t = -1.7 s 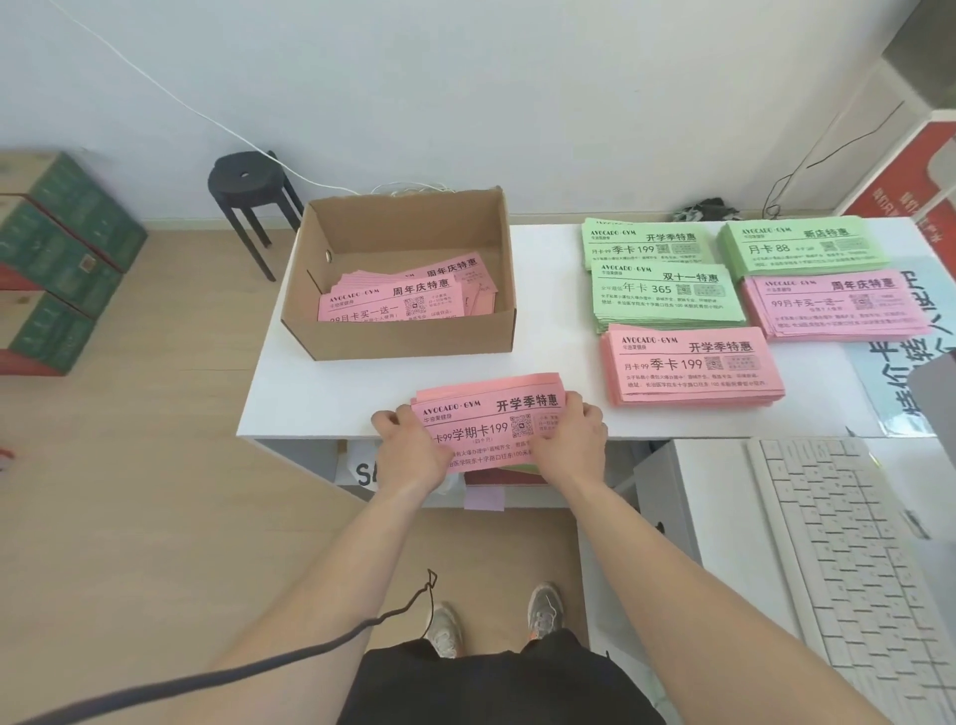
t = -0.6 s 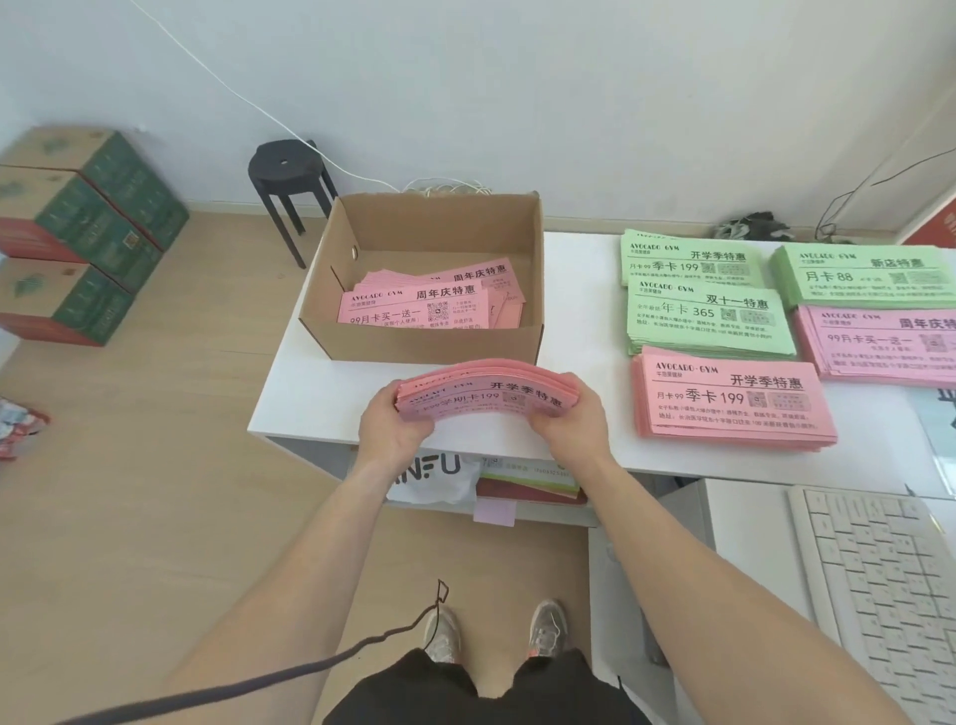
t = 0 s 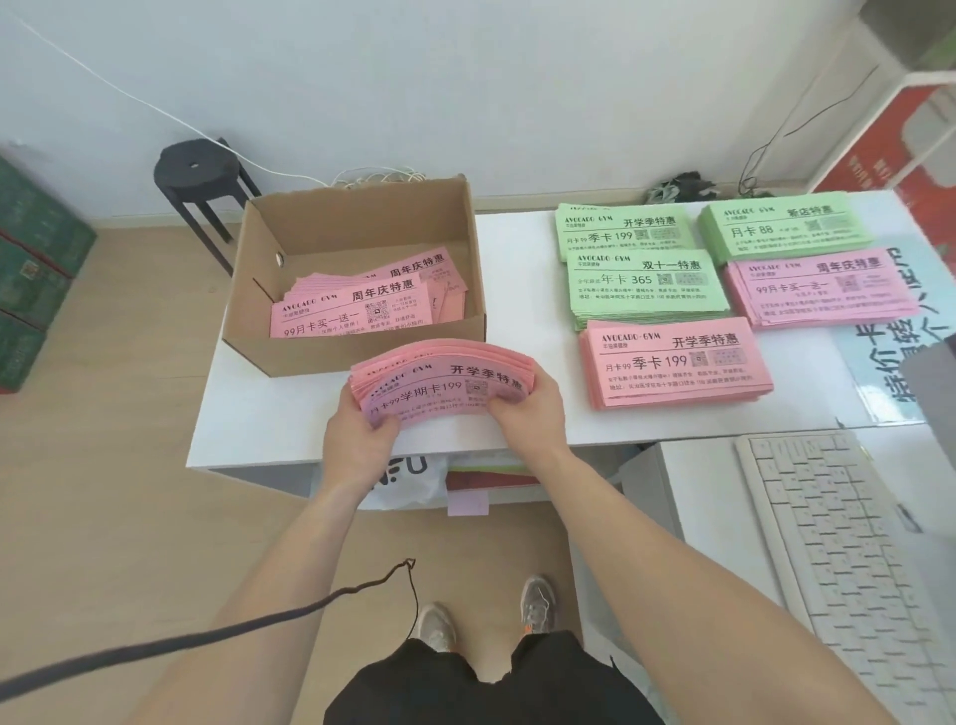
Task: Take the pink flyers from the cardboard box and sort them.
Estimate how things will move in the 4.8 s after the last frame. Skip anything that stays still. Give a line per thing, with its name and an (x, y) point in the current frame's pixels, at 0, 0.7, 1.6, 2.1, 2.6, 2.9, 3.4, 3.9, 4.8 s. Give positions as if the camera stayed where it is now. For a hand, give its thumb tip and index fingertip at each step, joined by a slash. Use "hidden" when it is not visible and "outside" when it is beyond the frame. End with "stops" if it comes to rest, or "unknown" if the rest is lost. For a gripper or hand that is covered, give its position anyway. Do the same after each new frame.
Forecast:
pink back-to-school flyer stack: (444, 381) (682, 347) (676, 360) (670, 357) (698, 348) stops
thick pink anniversary flyer stack: (356, 306) (356, 306) (356, 306) (356, 306) (356, 306) (356, 306) (362, 317) (357, 326) (339, 254)
left hand: (390, 416)/(376, 380) (633, 371)/(623, 343) (631, 376)/(621, 324) (671, 385)/(648, 347) (371, 270)/(367, 251) (316, 299)/(322, 260) (341, 337)/(352, 259) (343, 341)/(338, 284) (326, 273)/(307, 228)
right hand: (498, 401)/(491, 365) (733, 366)/(755, 333) (732, 369)/(736, 318) (714, 361)/(706, 340) (479, 228)/(452, 213) (382, 306)/(380, 244) (378, 337)/(377, 263) (371, 337)/(374, 282) (373, 258)/(367, 235)

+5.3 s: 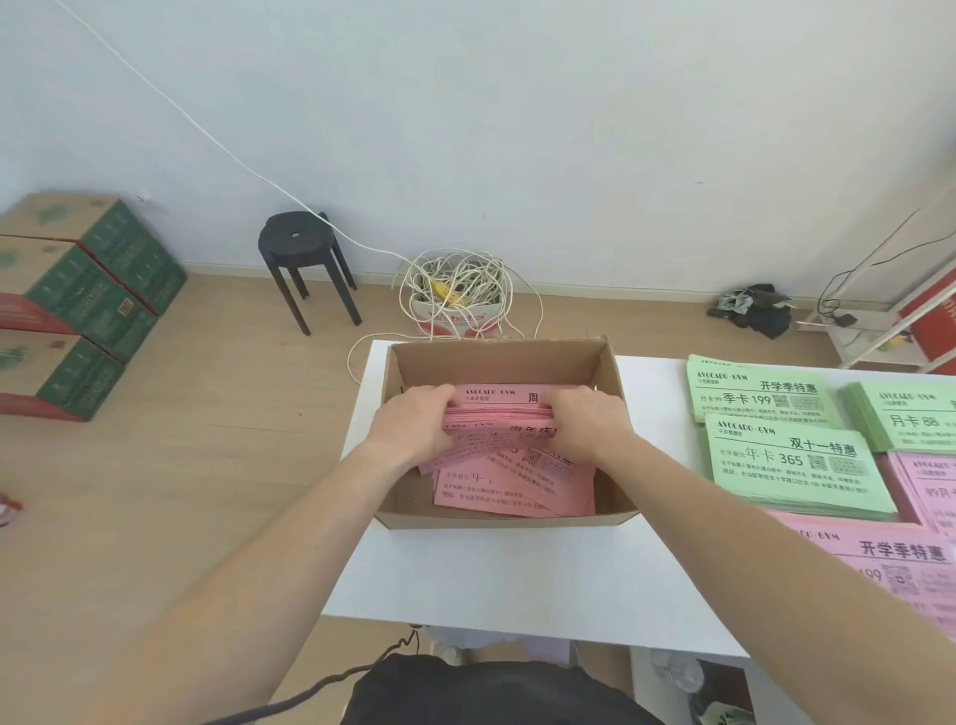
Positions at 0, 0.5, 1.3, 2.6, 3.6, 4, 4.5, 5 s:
thick pink anniversary flyer stack: (499, 411) (499, 413) (499, 411) (639, 601) (623, 587) (623, 580) (624, 579) (611, 580)
left hand: (454, 435)/(462, 408) (448, 422)/(458, 405) (449, 419)/(458, 396) (575, 604)/(566, 567) (551, 603)/(545, 555) (553, 593)/(537, 546) (560, 594)/(540, 548) (544, 603)/(533, 556)
right hand: (538, 435)/(545, 420) (565, 420)/(549, 412) (566, 421)/(551, 407) (710, 593)/(706, 582) (669, 604)/(689, 568) (682, 615)/(682, 565) (669, 602)/(684, 557) (658, 611)/(671, 561)

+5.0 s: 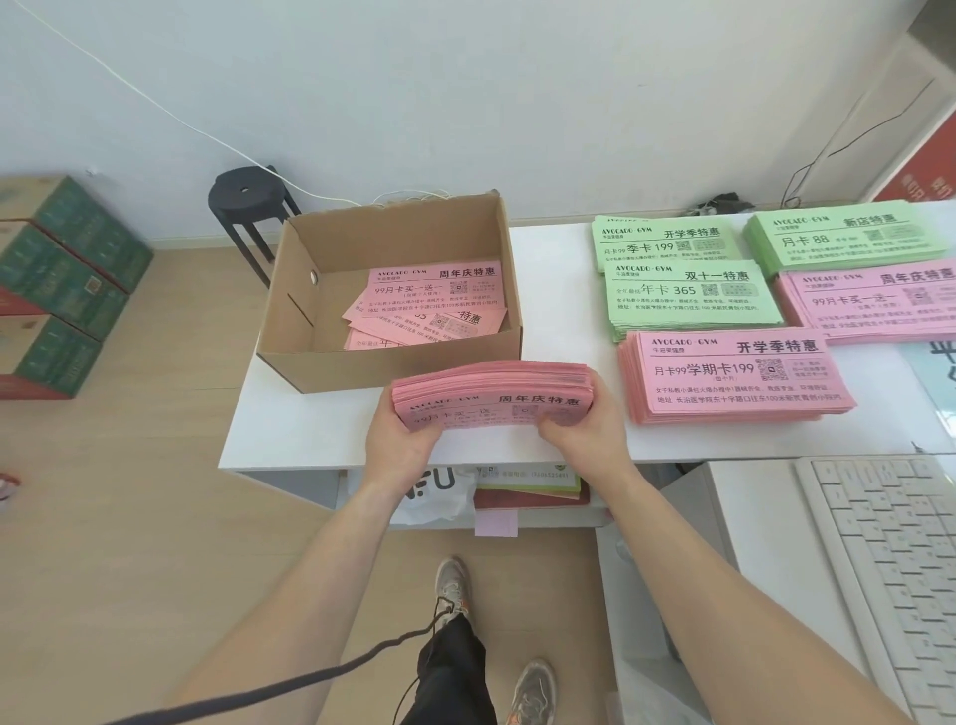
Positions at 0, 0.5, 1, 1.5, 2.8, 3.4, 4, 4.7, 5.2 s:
thick pink anniversary flyer stack: (491, 395) (490, 411) (488, 430) (477, 428) (492, 436) stops
left hand: (436, 428)/(424, 388) (426, 430)/(416, 398) (455, 432)/(469, 415) (542, 403)/(515, 407) (488, 415)/(490, 409) (480, 413)/(490, 410) (483, 414)/(497, 404) stops
right hand: (542, 422)/(551, 375) (539, 425)/(546, 383) (532, 440)/(541, 411) (560, 449)/(527, 411) (588, 430)/(578, 460) (589, 432)/(583, 461) (591, 433)/(584, 464) (591, 429)/(586, 456) (591, 427)/(581, 453)

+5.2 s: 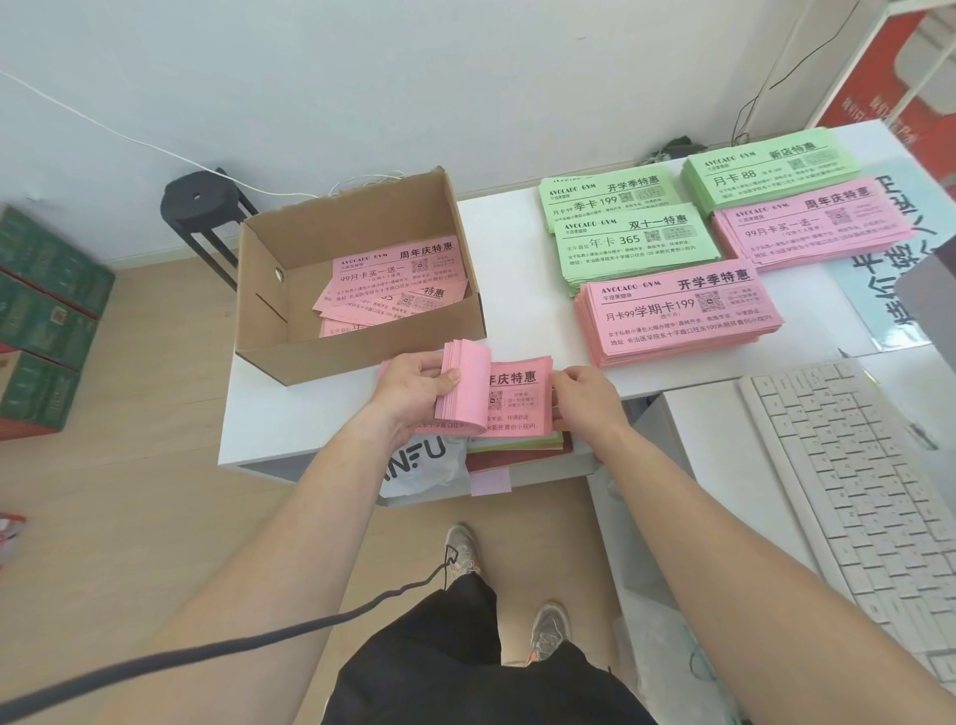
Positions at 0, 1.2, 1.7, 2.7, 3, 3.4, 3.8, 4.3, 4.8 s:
thick pink anniversary flyer stack: (469, 392) (473, 393) (472, 393) (474, 393) (476, 393) (477, 395) (479, 396) (474, 399) (452, 406)
left hand: (454, 377)/(465, 362) (454, 378)/(476, 364) (454, 379)/(476, 367) (457, 385)/(484, 368) (458, 381)/(485, 368) (464, 385)/(491, 369) (453, 392)/(479, 372) (414, 388)/(424, 360) (402, 423)/(372, 385)
right hand: (555, 377)/(550, 402) (556, 376)/(549, 402) (557, 376)/(549, 401) (557, 378)/(555, 402) (558, 377)/(554, 402) (560, 376)/(554, 400) (556, 363)/(551, 400) (525, 402)/(545, 393) (507, 393)/(511, 370)

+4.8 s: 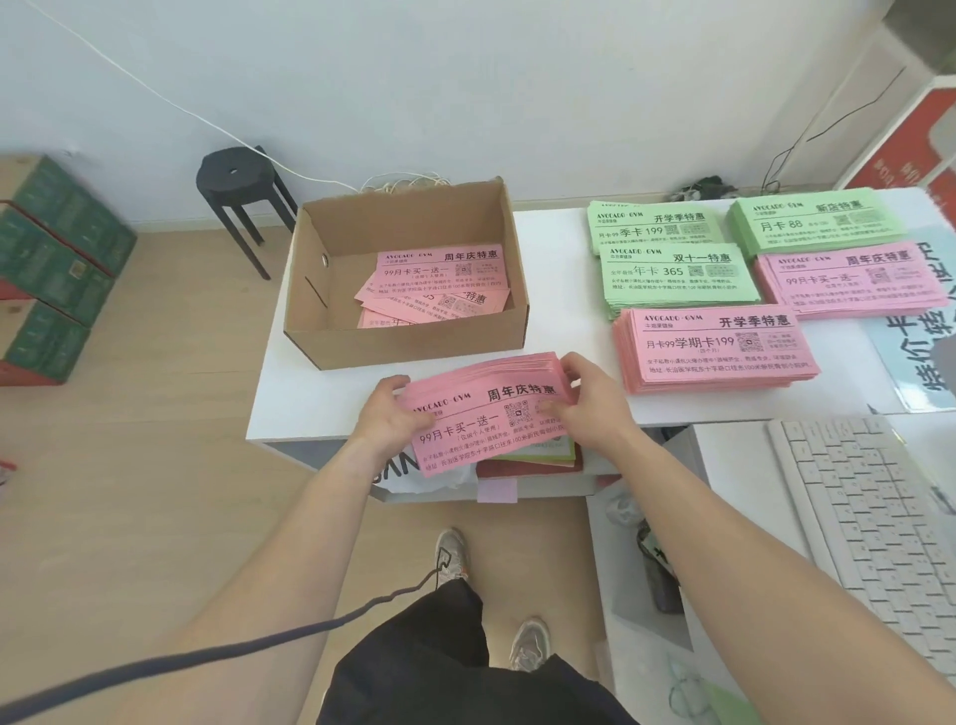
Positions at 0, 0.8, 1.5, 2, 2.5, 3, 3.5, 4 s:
thick pink anniversary flyer stack: (485, 411) (472, 381) (650, 309) (790, 288) (834, 300) (821, 314) (818, 290) (818, 290)
left hand: (434, 421)/(407, 380) (424, 403)/(409, 361) (605, 334)/(594, 296) (762, 273)/(750, 255) (811, 274)/(810, 271) (788, 267)/(761, 256) (771, 259)/(769, 258) (548, 289)/(545, 281)
right hand: (542, 405)/(550, 384) (519, 390)/(519, 358) (745, 335)/(769, 301) (892, 258)/(875, 250) (919, 243)/(904, 239) (907, 262)/(939, 243) (868, 260)/(852, 264) (660, 281)/(650, 272)

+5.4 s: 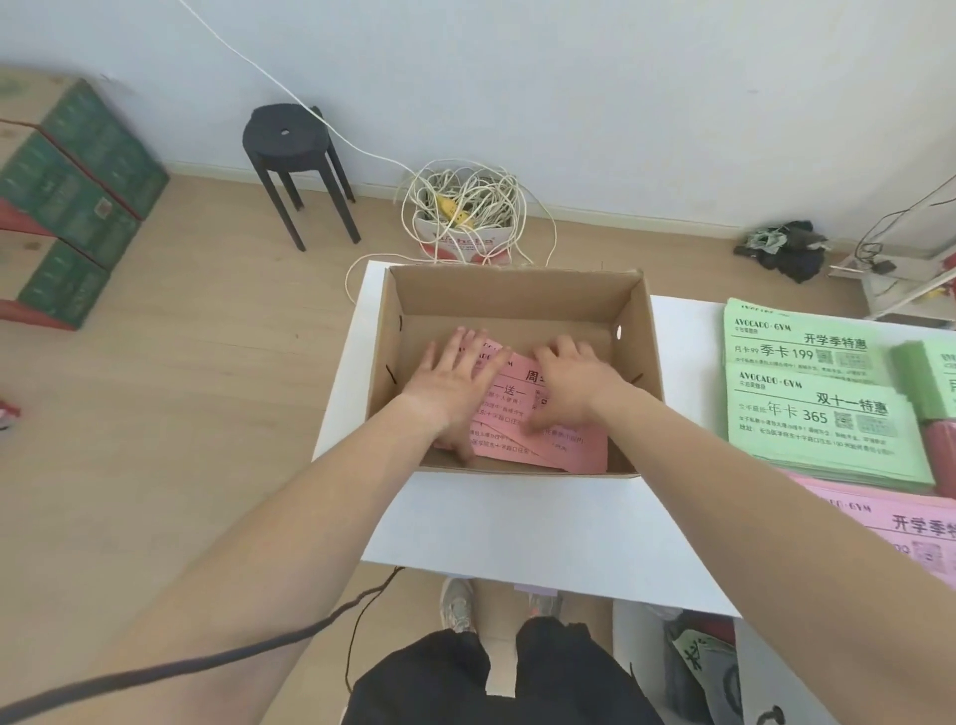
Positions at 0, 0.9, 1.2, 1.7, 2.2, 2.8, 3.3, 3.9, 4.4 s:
thin pink anniversary flyer stack: (515, 411) (517, 421) (516, 406) (525, 345) (587, 464) (568, 515) (564, 499) (565, 526) (550, 551)
left hand: (471, 463)/(501, 340) (473, 469)/(488, 365) (489, 455)/(482, 350) (443, 322)/(459, 304) (522, 486)/(531, 472) (518, 541)/(521, 532) (507, 541)/(507, 507) (495, 568)/(482, 522) (623, 585)/(618, 570)
right hand: (519, 433)/(536, 359) (543, 431)/(543, 406) (542, 418)/(535, 397) (584, 362)/(581, 350) (702, 520)/(718, 513) (645, 557)/(652, 555) (634, 555)/(637, 545) (639, 601)/(631, 559) (650, 603)/(627, 572)

